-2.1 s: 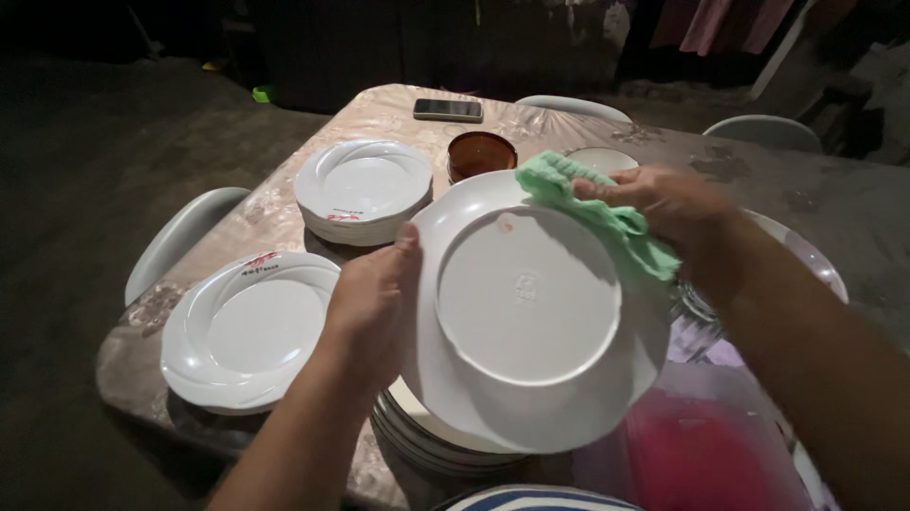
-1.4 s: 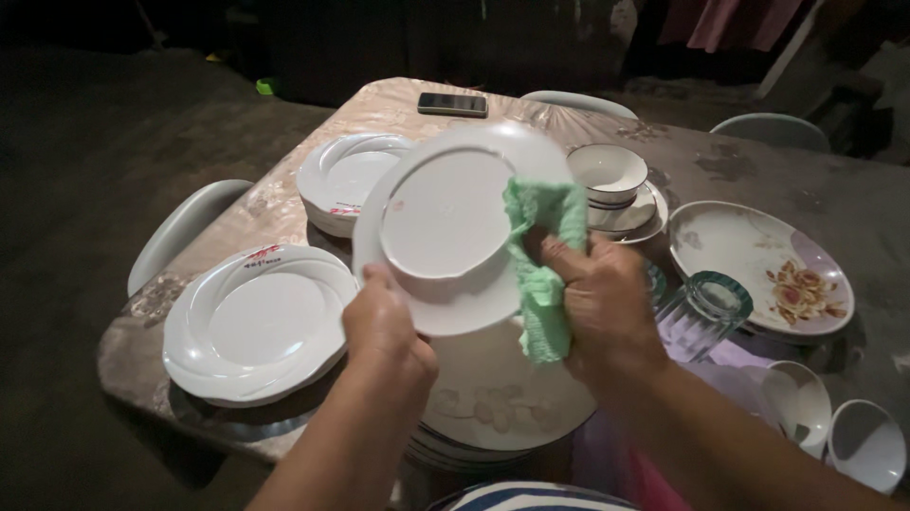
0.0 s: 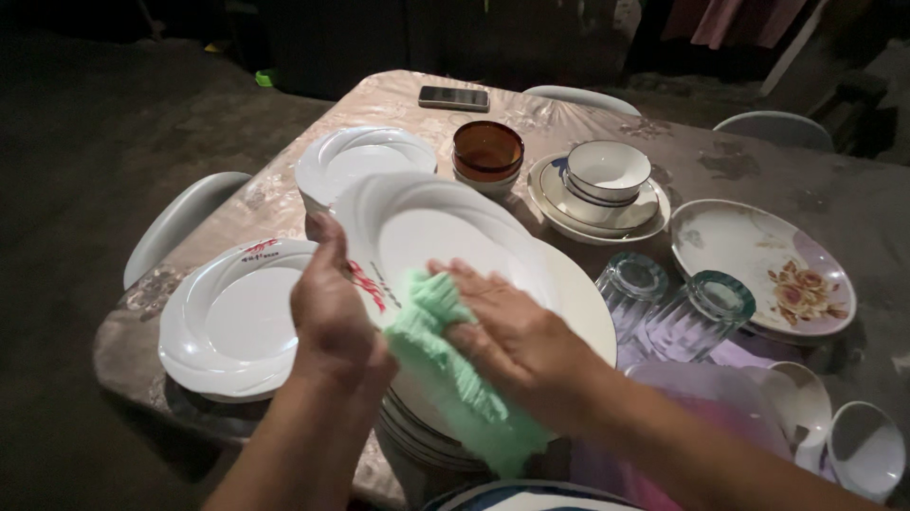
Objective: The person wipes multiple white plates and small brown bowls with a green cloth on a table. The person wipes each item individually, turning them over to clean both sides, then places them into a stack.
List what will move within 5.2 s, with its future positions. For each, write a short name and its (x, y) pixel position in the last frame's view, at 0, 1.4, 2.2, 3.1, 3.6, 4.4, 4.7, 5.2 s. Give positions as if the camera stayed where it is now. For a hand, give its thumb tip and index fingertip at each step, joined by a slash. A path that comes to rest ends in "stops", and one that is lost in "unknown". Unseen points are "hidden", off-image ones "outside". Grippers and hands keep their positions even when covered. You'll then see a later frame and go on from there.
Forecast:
green cloth: (455, 372) (509, 365) (502, 365) (496, 390) (520, 276) (484, 287) (484, 264) (482, 250)
white plate with red logo: (444, 277) (369, 153) stops
white plate with red logo: (246, 315) (246, 315) (246, 315) (265, 306) (307, 224) (518, 332) (520, 329) (543, 355)
left hand: (319, 219)/(391, 201) (321, 184)/(324, 189) (312, 220)/(289, 219) (194, 345)/(152, 347) (192, 243)/(195, 259) (412, 255)/(453, 292) (414, 249)/(454, 282) (440, 247)/(471, 286)
right hand: (461, 332)/(434, 284) (509, 312)/(494, 292) (501, 320)/(485, 298) (485, 349)/(460, 330) (554, 239)/(526, 211) (466, 295)/(465, 232) (469, 277)/(477, 213) (486, 237)/(481, 207)

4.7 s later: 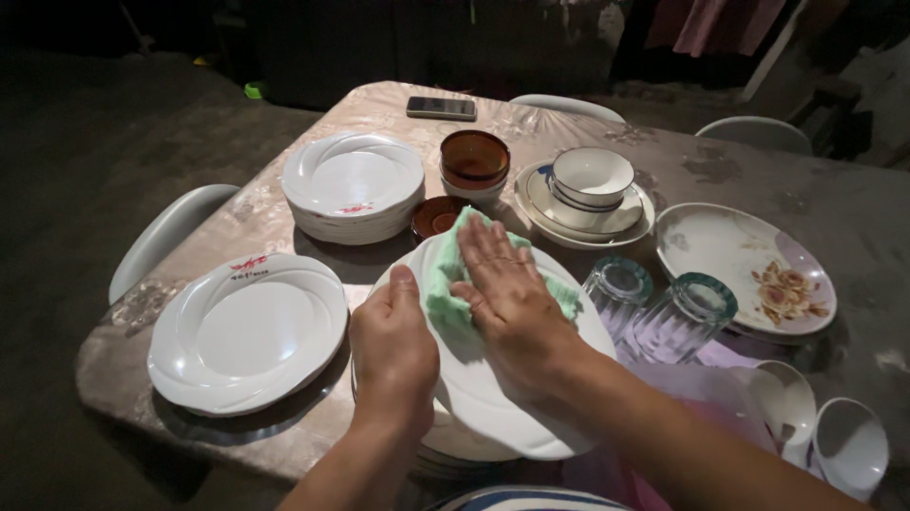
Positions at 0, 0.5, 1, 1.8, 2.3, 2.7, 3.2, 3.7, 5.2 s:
green cloth: (469, 277) (467, 263) (532, 263) (574, 269) (506, 252) (478, 265) (497, 272) (475, 285) (450, 286)
white plate with red logo: (495, 348) (519, 372) (504, 344) (459, 269) (493, 323) (485, 309) (468, 304) (481, 307) (459, 307)
left hand: (399, 265)/(440, 296) (425, 262)/(457, 299) (383, 264)/(422, 306) (319, 233)/(369, 228) (378, 244)/(419, 295) (368, 255)/(417, 286) (352, 248)/(394, 293) (361, 245)/(412, 282) (344, 254)/(394, 281)
right hand: (454, 291)/(461, 227) (469, 251)/(466, 221) (525, 229)/(538, 252) (573, 236)/(560, 241) (486, 243)/(487, 194) (456, 284)/(446, 219) (494, 284)/(477, 232) (438, 297)/(423, 246) (422, 289)/(414, 232)

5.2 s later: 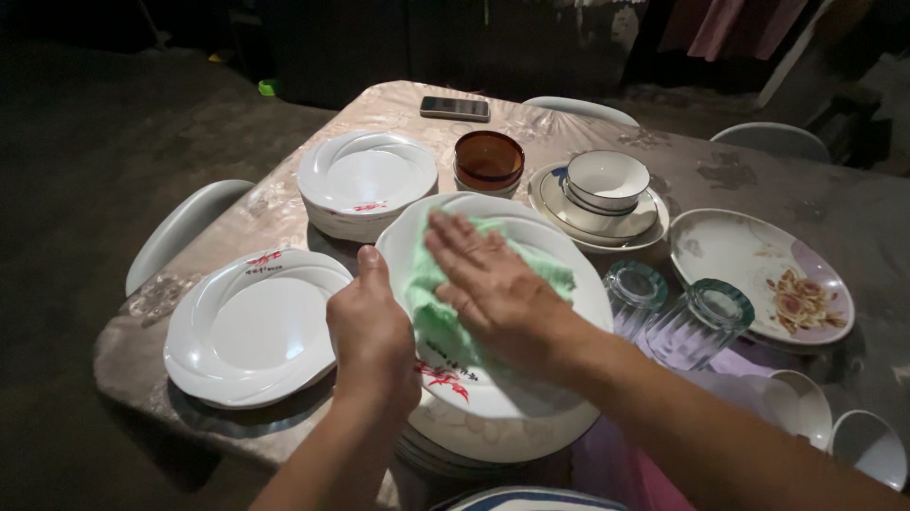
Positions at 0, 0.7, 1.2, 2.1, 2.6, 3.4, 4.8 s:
green cloth: (469, 284) (502, 235) (518, 306) (459, 286) (449, 322) (468, 271) (459, 280)
white plate with red logo: (489, 305) (499, 324) (429, 238) (487, 306) (478, 293) (491, 310) (475, 288)
left hand: (365, 249)/(414, 278) (385, 235)/(433, 259) (300, 252)/(352, 250) (362, 232)/(403, 260) (351, 237)/(393, 268) (371, 232)/(411, 272) (350, 224)/(399, 245)
right hand: (442, 287)/(435, 230) (492, 204)/(500, 206) (524, 260)/(513, 257) (445, 294)/(439, 232) (432, 328)/(416, 268) (446, 266)/(451, 198) (447, 313)/(440, 235)

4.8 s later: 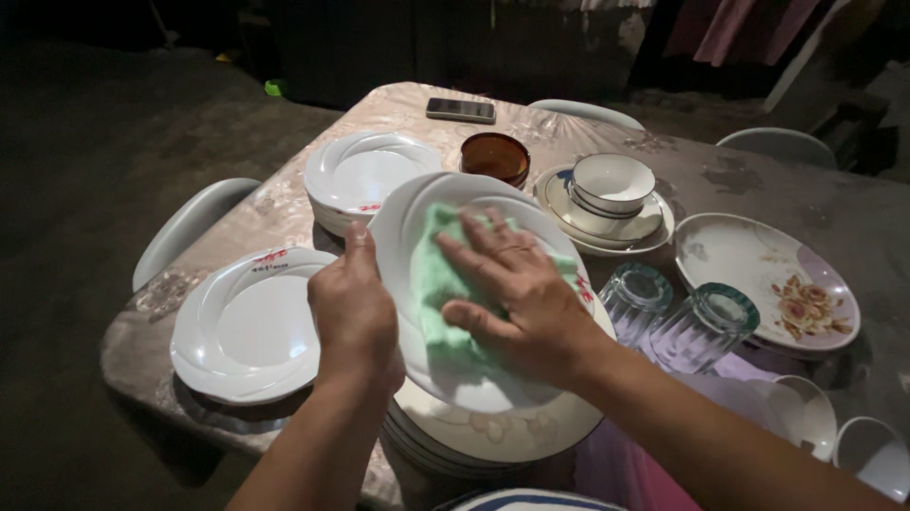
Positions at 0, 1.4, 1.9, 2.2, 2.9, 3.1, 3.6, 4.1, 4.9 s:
green cloth: (462, 281) (565, 301) (495, 282) (444, 285) (512, 235) (575, 215) (617, 88) (454, 182) (470, 173)
white plate with red logo: (478, 290) (450, 275) (485, 294) (455, 289) (469, 282) (481, 279) (555, 219) (511, 305) (501, 299)
left hand: (355, 224)/(403, 246) (324, 232)/(378, 247) (370, 236)/(413, 269) (339, 241)/(389, 262) (340, 229)/(386, 245) (336, 250)/(380, 260) (501, 227)/(550, 287) (404, 210)/(465, 229) (412, 214)/(475, 238)
right hand: (450, 313)/(443, 237) (567, 286)/(591, 252) (509, 253)/(503, 232) (474, 335)/(461, 295) (523, 266)/(515, 229) (606, 230)/(579, 217) (636, 28)/(632, 53) (481, 211)/(474, 201) (451, 271)/(440, 211)

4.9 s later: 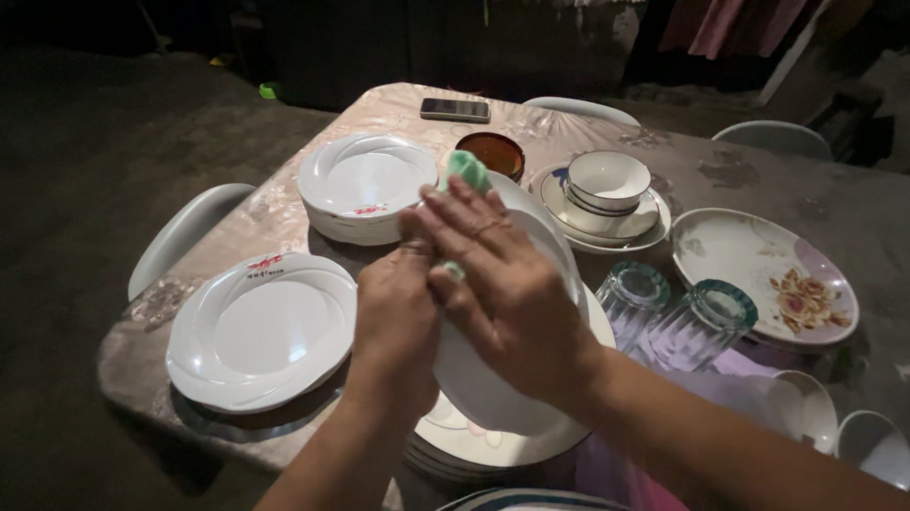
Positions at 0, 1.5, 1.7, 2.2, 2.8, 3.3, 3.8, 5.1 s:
green cloth: (464, 177) (445, 173) (510, 212) (621, 226) (455, 219) (550, 273) (559, 269) (462, 268)
white plate with red logo: (498, 305) (500, 303) (506, 304) (504, 277) (516, 345) (447, 275) (462, 220) (463, 294)
left hand: (405, 219)/(471, 243) (379, 228)/(450, 240) (377, 218)/(454, 261) (385, 224)/(425, 236) (396, 261)/(444, 278) (318, 265)/(368, 262) (398, 263)/(414, 254) (344, 268)/(397, 270)
right hand: (446, 278)/(434, 216) (443, 279)/(422, 222) (508, 181)/(500, 156) (596, 179)/(584, 198) (447, 260)/(441, 207) (556, 244)/(550, 266) (559, 238)/(532, 253) (475, 294)/(465, 253)

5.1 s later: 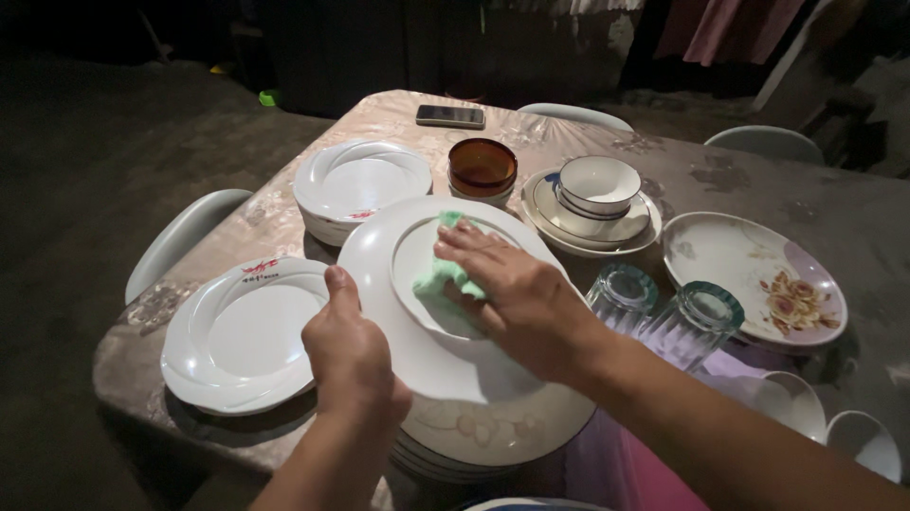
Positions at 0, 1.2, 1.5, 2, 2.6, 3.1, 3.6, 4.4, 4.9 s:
green cloth: (446, 270) (433, 242) (418, 255) (483, 280) (447, 226) (562, 268) (497, 292) (437, 333) (516, 287)
white plate with red logo: (448, 295) (483, 334) (490, 329) (430, 285) (492, 322) (437, 266) (407, 242) (441, 295) (439, 314)
left hand: (330, 270)/(383, 272) (381, 262)/(430, 271) (382, 259)/(427, 277) (312, 245)/(370, 258) (378, 245)/(427, 271) (299, 254)/(347, 252) (295, 185)/(404, 214) (350, 220)/(411, 220) (326, 230)/(395, 226)
right hand: (459, 295)/(450, 256) (434, 229)/(432, 196) (415, 257)/(405, 216) (485, 278)/(492, 248) (432, 220)/(435, 194) (548, 233)/(527, 252) (481, 277)/(469, 244) (429, 339)/(417, 276) (499, 262)/(506, 259)

